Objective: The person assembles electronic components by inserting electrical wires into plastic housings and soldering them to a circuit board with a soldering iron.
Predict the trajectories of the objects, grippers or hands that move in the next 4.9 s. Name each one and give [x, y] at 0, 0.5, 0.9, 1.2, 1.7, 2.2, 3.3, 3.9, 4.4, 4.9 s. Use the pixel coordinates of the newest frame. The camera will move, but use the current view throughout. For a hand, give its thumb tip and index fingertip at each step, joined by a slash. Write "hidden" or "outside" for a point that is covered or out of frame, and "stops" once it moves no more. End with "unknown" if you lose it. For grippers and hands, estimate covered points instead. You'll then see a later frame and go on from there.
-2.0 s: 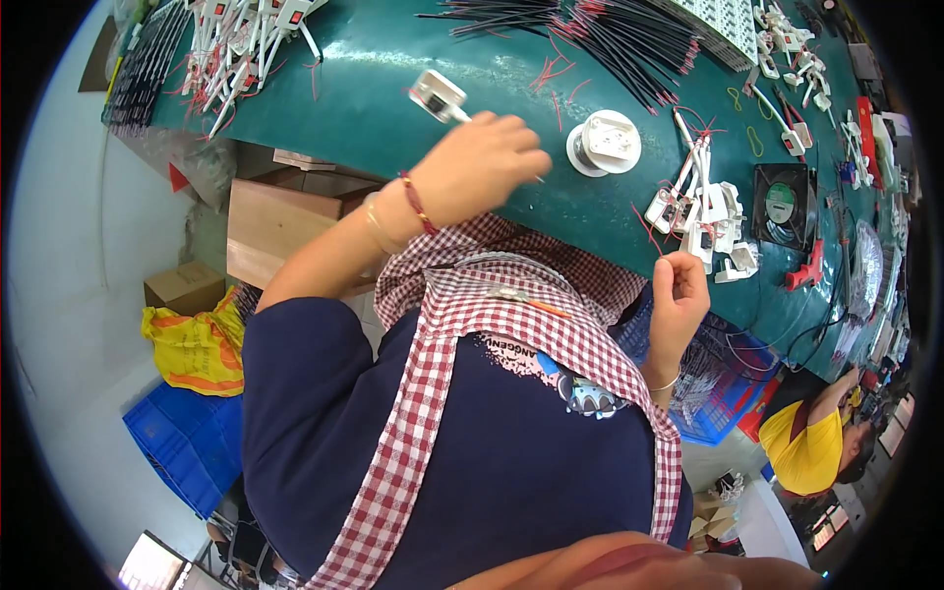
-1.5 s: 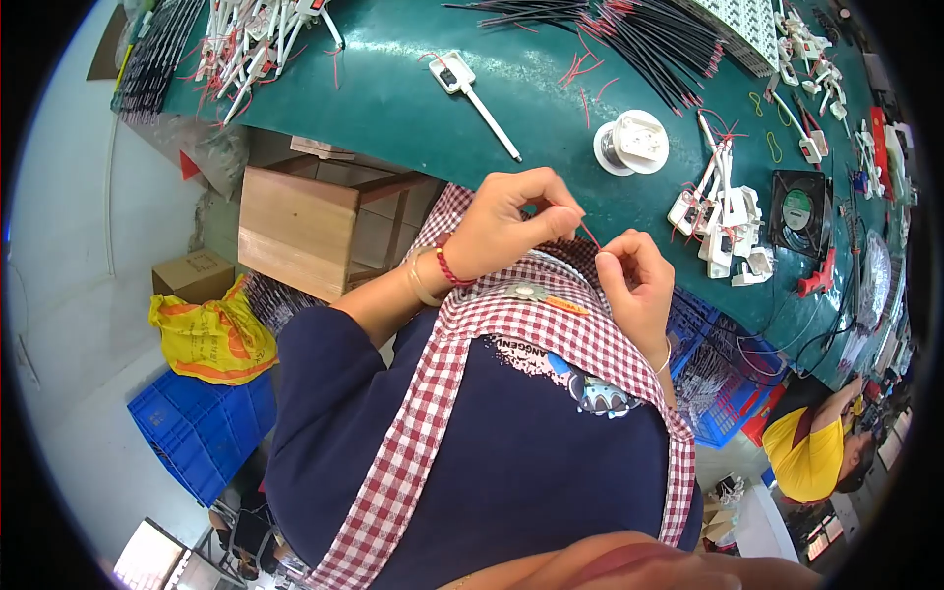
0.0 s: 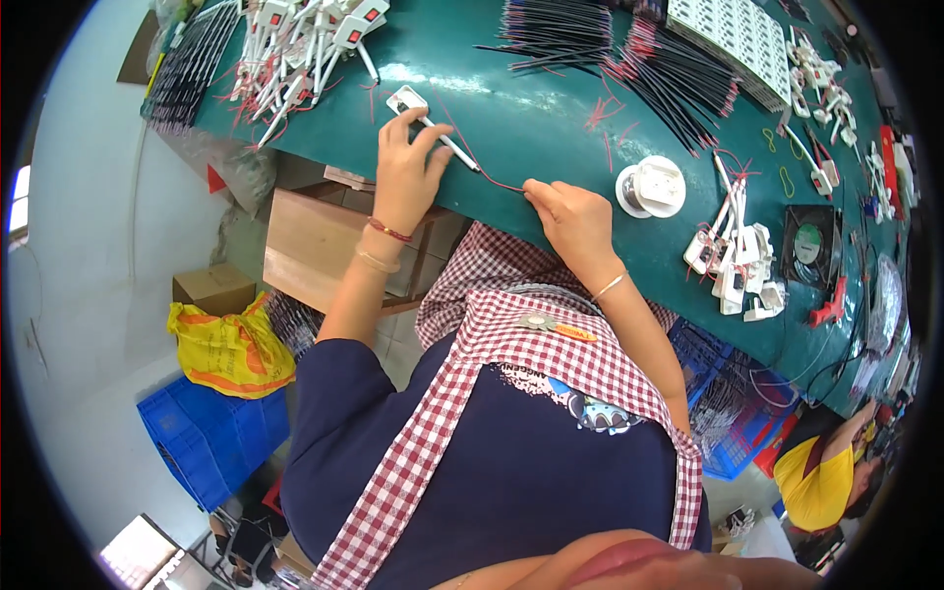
white switch housing with tube: [411, 106] [441, 98] stops
long red wire: [484, 174] [518, 188] stops
white switch housing with tube: hidden hidden hidden hidden hidden hidden [715, 236] [771, 183] [593, 142] [598, 161]
white housing with red switch and tube: hidden hidden hidden hidden hidden hidden [748, 245] [748, 245] [748, 245] [716, 243]
left hand: [446, 152]/[449, 140] [484, 110]/[489, 93] [568, 122]/[566, 116] [587, 129]/[586, 127] [581, 157]/[587, 151] [584, 179]/[585, 175] [711, 214]/[729, 217] [730, 128]/[749, 134] [546, 138]/[556, 126] [561, 153]/[574, 141]
right hand: [530, 199]/[534, 189] [514, 216]/[519, 162] [413, 313]/[394, 296] [388, 317]/[367, 309] [438, 408]/[433, 406] [471, 406]/[466, 405] [627, 416]/[606, 391] [742, 283]/[752, 274] [755, 269]/[767, 252] [730, 243]/[727, 231]

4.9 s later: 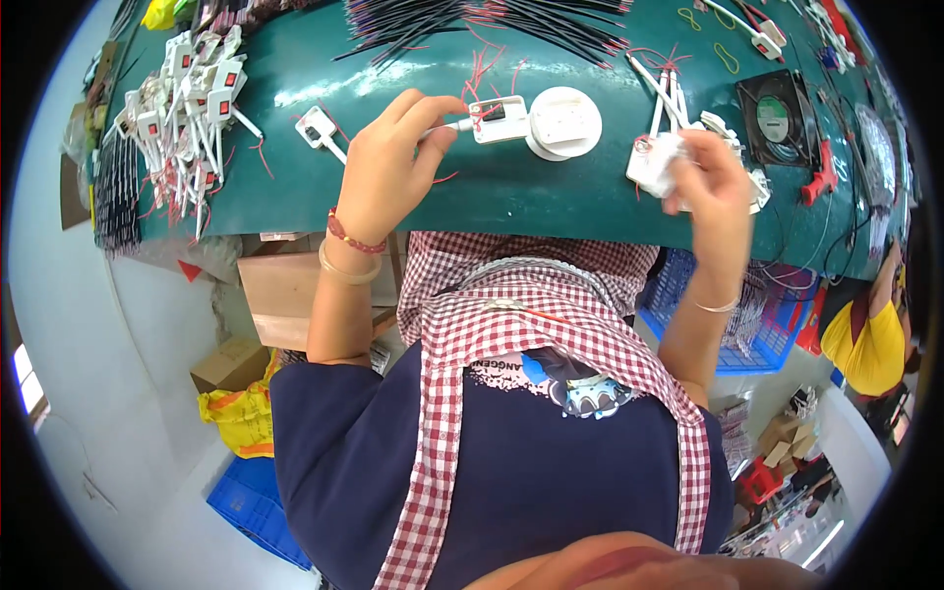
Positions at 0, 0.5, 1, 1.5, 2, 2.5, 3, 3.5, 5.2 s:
white switch housing with tube: [496, 121] [541, 139] [544, 156] [562, 169] [554, 171] [564, 170] [535, 162] stops
white housing with red switch and tube: [667, 159] [699, 149] stops
left hand: [452, 130]/[460, 113] [482, 145]/[503, 121] [489, 162]/[520, 143] [503, 171]/[535, 160] [550, 169]/[540, 154] [542, 165]/[535, 150] [510, 134]/[501, 128] [508, 131]/[510, 105] [531, 97]/[543, 108]
right hand: [683, 154]/[675, 142] [690, 141]/[694, 121] [557, 157]/[569, 146] [599, 150]/[596, 142] [587, 144]/[587, 135] [620, 137]/[614, 131] [642, 120]/[628, 103] [610, 131]/[615, 103] [850, 214]/[850, 218]

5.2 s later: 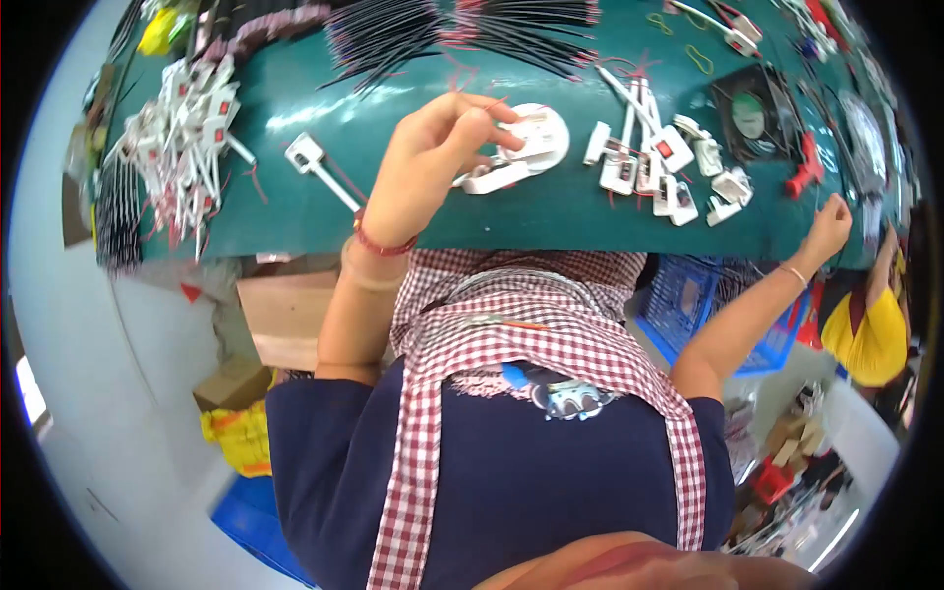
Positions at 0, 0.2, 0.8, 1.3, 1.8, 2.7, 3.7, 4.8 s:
white switch housing with tube: [494, 177] [495, 182] [505, 183] [491, 195] [497, 177] [507, 190] [499, 188] [515, 196]
red soldering gun: [808, 165] [800, 144] [846, 243] [836, 262] [723, 188] [721, 208] [680, 156] [678, 236]
left hand: [484, 118]/[498, 127] [472, 115]/[480, 138] [496, 126]/[509, 137] [504, 142]/[495, 134] [512, 125]/[496, 117] [518, 134]/[492, 128] [505, 133]/[493, 131] [516, 138]/[500, 142]
right hand: [833, 190]/[834, 194] [794, 153]/[796, 174] [836, 257]/[829, 254] [833, 310]/[834, 265] [695, 233]/[682, 179] [677, 251]/[671, 205] [649, 197]/[638, 189] [645, 275]/[639, 258]

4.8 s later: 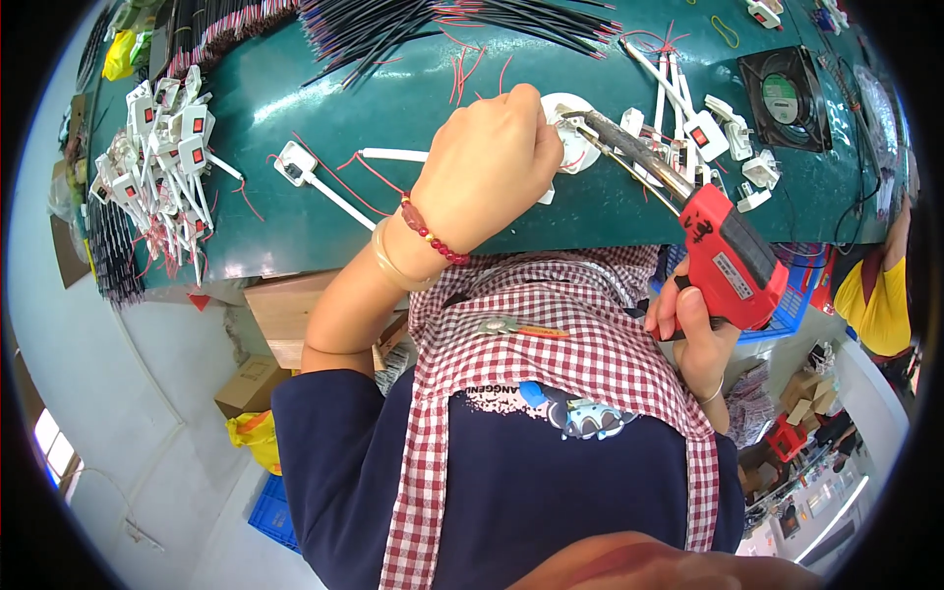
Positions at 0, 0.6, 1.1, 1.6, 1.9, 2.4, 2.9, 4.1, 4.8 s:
white switch housing with tube: [544, 193] [547, 195] [547, 194] [548, 194] [549, 194] [547, 195] [543, 189] [532, 170] [413, 167]
red soldering gun: [729, 260] [727, 259] [732, 264] [727, 263] [733, 265] [749, 259] [684, 131] [688, 160] [767, 209]
left hand: [543, 127]/[524, 132] [542, 131]/[523, 133] [542, 129]/[526, 131] [543, 128]/[526, 130] [541, 129]/[527, 129] [540, 129]/[526, 128] [542, 130]/[526, 124] [560, 153]/[551, 138] [548, 136]/[545, 137]
right hand: [686, 287]/[677, 262] [684, 286]/[673, 277] [684, 290]/[680, 254] [678, 290]/[677, 260] [683, 291]/[681, 253] [704, 279]/[694, 239] [628, 164]/[624, 116] [627, 183]/[627, 134] [727, 234]/[717, 190]

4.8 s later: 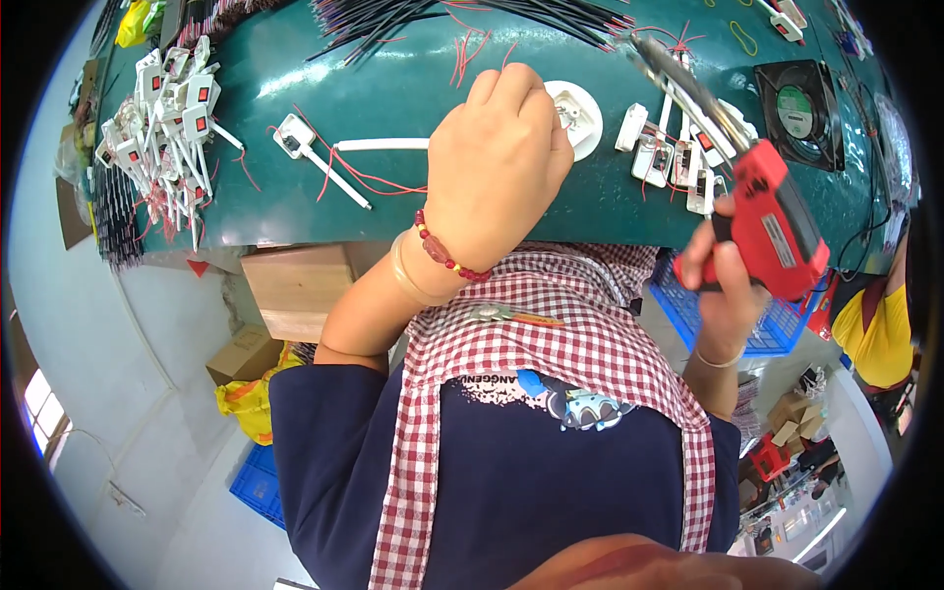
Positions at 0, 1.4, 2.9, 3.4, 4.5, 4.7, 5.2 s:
white switch housing with tube: [406, 145] [418, 148] hidden hidden [361, 100] [100, 164] hidden
red soldering gun: [771, 221] [773, 232] [774, 238] [788, 242] [827, 283] [830, 277] [840, 299]
white plastic cover with circuit board: [572, 118] [572, 118] [572, 118] [572, 118] [527, 54] hidden hidden
right hand: [726, 242]/[720, 195] [734, 270]/[727, 226] [737, 268]/[727, 257] [748, 277]/[741, 225] [803, 289]/[794, 248] [808, 283]/[799, 248] [819, 302]/[813, 264]

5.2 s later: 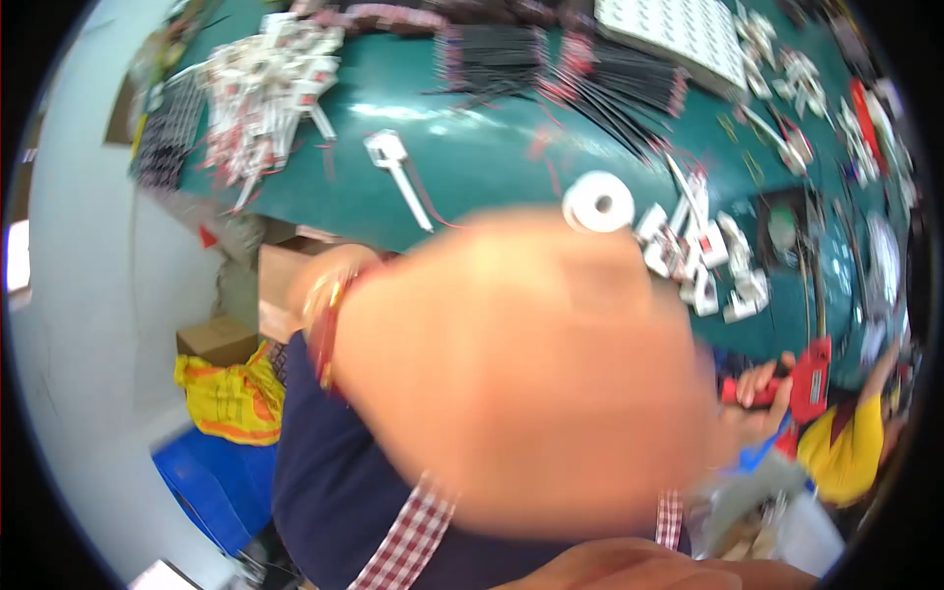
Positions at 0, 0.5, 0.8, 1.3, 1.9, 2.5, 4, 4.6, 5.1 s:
red soldering gun: [810, 381] [804, 413] [796, 420] [800, 406] [798, 403] [791, 411] [775, 281] [764, 260] [753, 246]
white plastic cover with circuit board: [730, 232] [730, 232] [728, 216] [603, 193] [605, 201] [613, 194] stops
white switch housing with tube: [664, 252] [664, 252] [664, 252] [664, 252] [664, 252] [658, 247] [631, 304] [625, 285] [619, 286]
left hand: [632, 409]/[672, 386] [693, 416]/[690, 398] [715, 214]/[713, 198] [566, 184]/[619, 194] [561, 191]/[607, 196] [629, 264]/[653, 247] [641, 290]/[643, 265] [610, 253]/[635, 240] [625, 273]/[628, 259]
right hand: [790, 384]/[787, 353] [785, 416]/[787, 382] [779, 424]/[782, 391] [785, 407]/[786, 377] [782, 404]/[783, 372] [775, 411]/[777, 380] [688, 285]/[725, 232] [674, 254]/[711, 214] [678, 245]/[706, 212]

